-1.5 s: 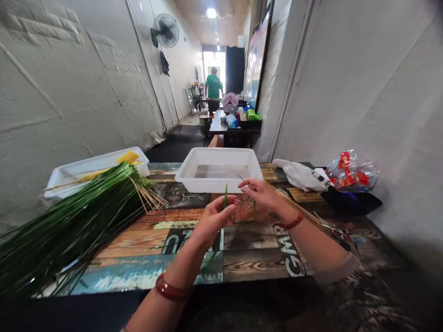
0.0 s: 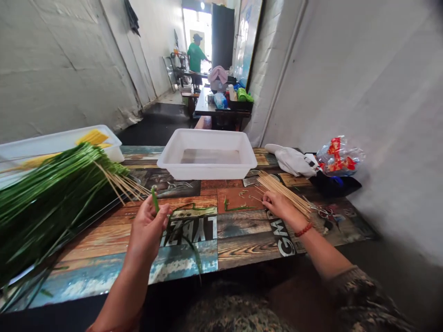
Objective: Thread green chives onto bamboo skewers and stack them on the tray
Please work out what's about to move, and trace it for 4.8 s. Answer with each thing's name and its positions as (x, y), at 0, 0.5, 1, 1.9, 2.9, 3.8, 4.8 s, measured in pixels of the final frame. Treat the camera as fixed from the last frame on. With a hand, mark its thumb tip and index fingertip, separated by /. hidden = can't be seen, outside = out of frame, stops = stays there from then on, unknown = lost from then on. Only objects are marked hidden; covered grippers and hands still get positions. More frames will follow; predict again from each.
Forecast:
long green chive leaf: (177, 231) (191, 232) (200, 236) (223, 227) (201, 230) (177, 260) outside
green chive scraps: (232, 207) (232, 207) (232, 207) (232, 207) (232, 207) (199, 214) (184, 219)
left hand: (175, 204)/(163, 193) (186, 208)/(180, 195) (197, 207)/(187, 192) (238, 204)/(228, 194) (207, 207)/(202, 200) (170, 228)/(168, 217) (40, 314)/(63, 282)
right hand: (264, 202)/(264, 204) (269, 198)/(271, 195) unknown

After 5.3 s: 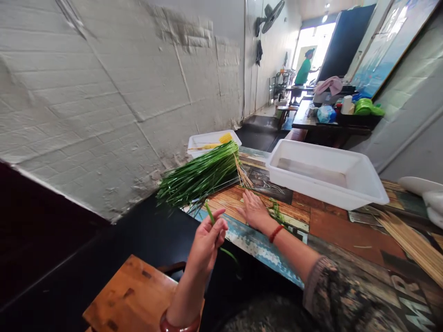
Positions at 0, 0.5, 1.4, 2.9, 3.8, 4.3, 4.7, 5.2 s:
long green chive leaf: (223, 248) (244, 239) (298, 241) (236, 255) (253, 222) (237, 254) (261, 205) (249, 224)
left hand: (225, 218)/(224, 209) (242, 214)/(244, 205) (295, 222)/(292, 220) (234, 228)/(238, 232) (256, 221)/(261, 220) (260, 218)/(258, 225) (266, 206)/(264, 213) (258, 183)/(257, 189)
right hand: (236, 208)/(240, 194) (270, 248)/(258, 235) (292, 241)/(288, 245) (303, 220)/(295, 216) (260, 212)/(256, 212) (271, 204)/(265, 204) (272, 201)/(271, 203) (299, 187)/(299, 193)

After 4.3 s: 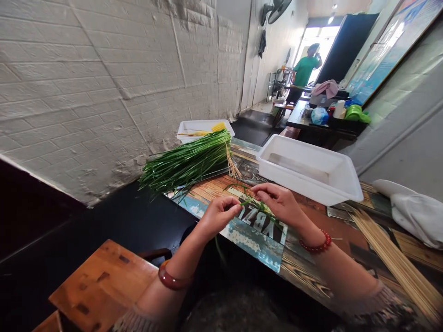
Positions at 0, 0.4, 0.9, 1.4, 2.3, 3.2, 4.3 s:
long green chive leaf: (218, 240) (246, 195) (232, 211) (230, 206) (194, 221) (219, 217) (256, 218)
short green chive piece: hidden hidden hidden (279, 218) (277, 217) (279, 190) (272, 189)
left hand: (244, 206)/(241, 213) (251, 195)/(248, 202) (245, 172)/(244, 178) (224, 165)/(227, 166) (181, 177)/(183, 178) (227, 197)/(226, 199) (272, 199)/(266, 203)
right hand: (256, 193)/(250, 194) (258, 191)/(257, 193) (285, 180)/(284, 185) (240, 217)/(234, 211) (285, 227)/(281, 232) (288, 204)/(287, 204) (277, 189)/(273, 188)

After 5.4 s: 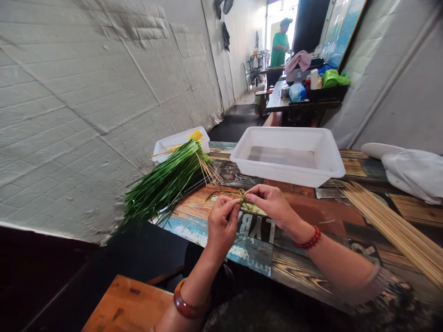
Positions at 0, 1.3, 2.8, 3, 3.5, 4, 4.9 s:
long green chive leaf: (239, 205) (241, 200) (199, 217) (171, 195) (156, 157) (147, 112) (152, 103)
left hand: (240, 205)/(245, 202) (245, 200)/(241, 203) (199, 217)/(206, 220) (169, 197)/(177, 199) (154, 157)/(159, 158) (143, 108)/(147, 120) (148, 96)/(154, 106)
right hand: (244, 196)/(246, 200) (249, 194)/(245, 195) (200, 212)/(202, 217) (172, 192)/(174, 197) (158, 154)/(155, 157) (145, 110)/(148, 118) (153, 101)/(158, 108)

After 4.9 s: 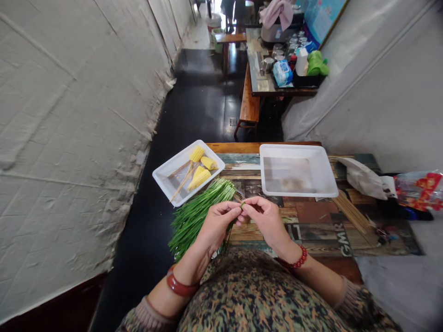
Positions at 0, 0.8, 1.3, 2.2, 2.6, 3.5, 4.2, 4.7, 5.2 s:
long green chive leaf: (240, 207) (183, 196) (194, 196) (180, 202) (179, 208) (207, 208) (202, 205) (203, 204) (206, 202)
skewer of green chives: hidden (208, 213) (209, 213) (195, 223) (195, 241) (223, 249) (215, 244) (213, 242) (214, 240)
left hand: (244, 208)/(245, 210) (192, 188)/(194, 187) (204, 188)/(203, 189) (186, 186)/(191, 187) (183, 198)/(189, 196) (213, 204)/(214, 201) (208, 202)/(212, 198) (208, 204)/(210, 203) (213, 204)/(212, 204)
right hand: (243, 206)/(242, 205) (244, 201)/(241, 201) (236, 199)/(234, 201) (228, 206)/(219, 197) (242, 224)/(226, 212) (270, 236)/(249, 220) (259, 231)/(242, 216) stops

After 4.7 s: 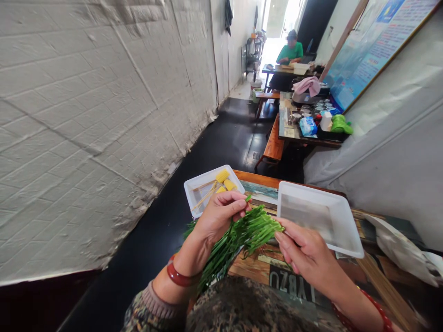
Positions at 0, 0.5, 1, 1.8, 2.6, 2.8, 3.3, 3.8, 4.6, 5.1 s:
skewer of green chives: (241, 237) (242, 236) (242, 236) (239, 235) (237, 233) (239, 235) (250, 239) (254, 233) (229, 225) (226, 225)
left hand: (250, 203)/(248, 205) (253, 204)/(248, 206) (253, 205)/(250, 207) (259, 201)/(261, 208) (262, 206)/(262, 213) (263, 212)/(265, 214) (273, 226)/(273, 221) (267, 231)/(266, 229) (240, 219)/(242, 217) (241, 212)/(238, 211)
right hand: (277, 234)/(263, 224) (277, 235)/(264, 225) (276, 232)/(263, 223) (273, 217)/(263, 216) (275, 208)/(268, 205) (277, 207)/(276, 215) (283, 215)/(279, 220) (273, 222)/(270, 226) (248, 226)/(247, 227) (248, 226)/(246, 226)

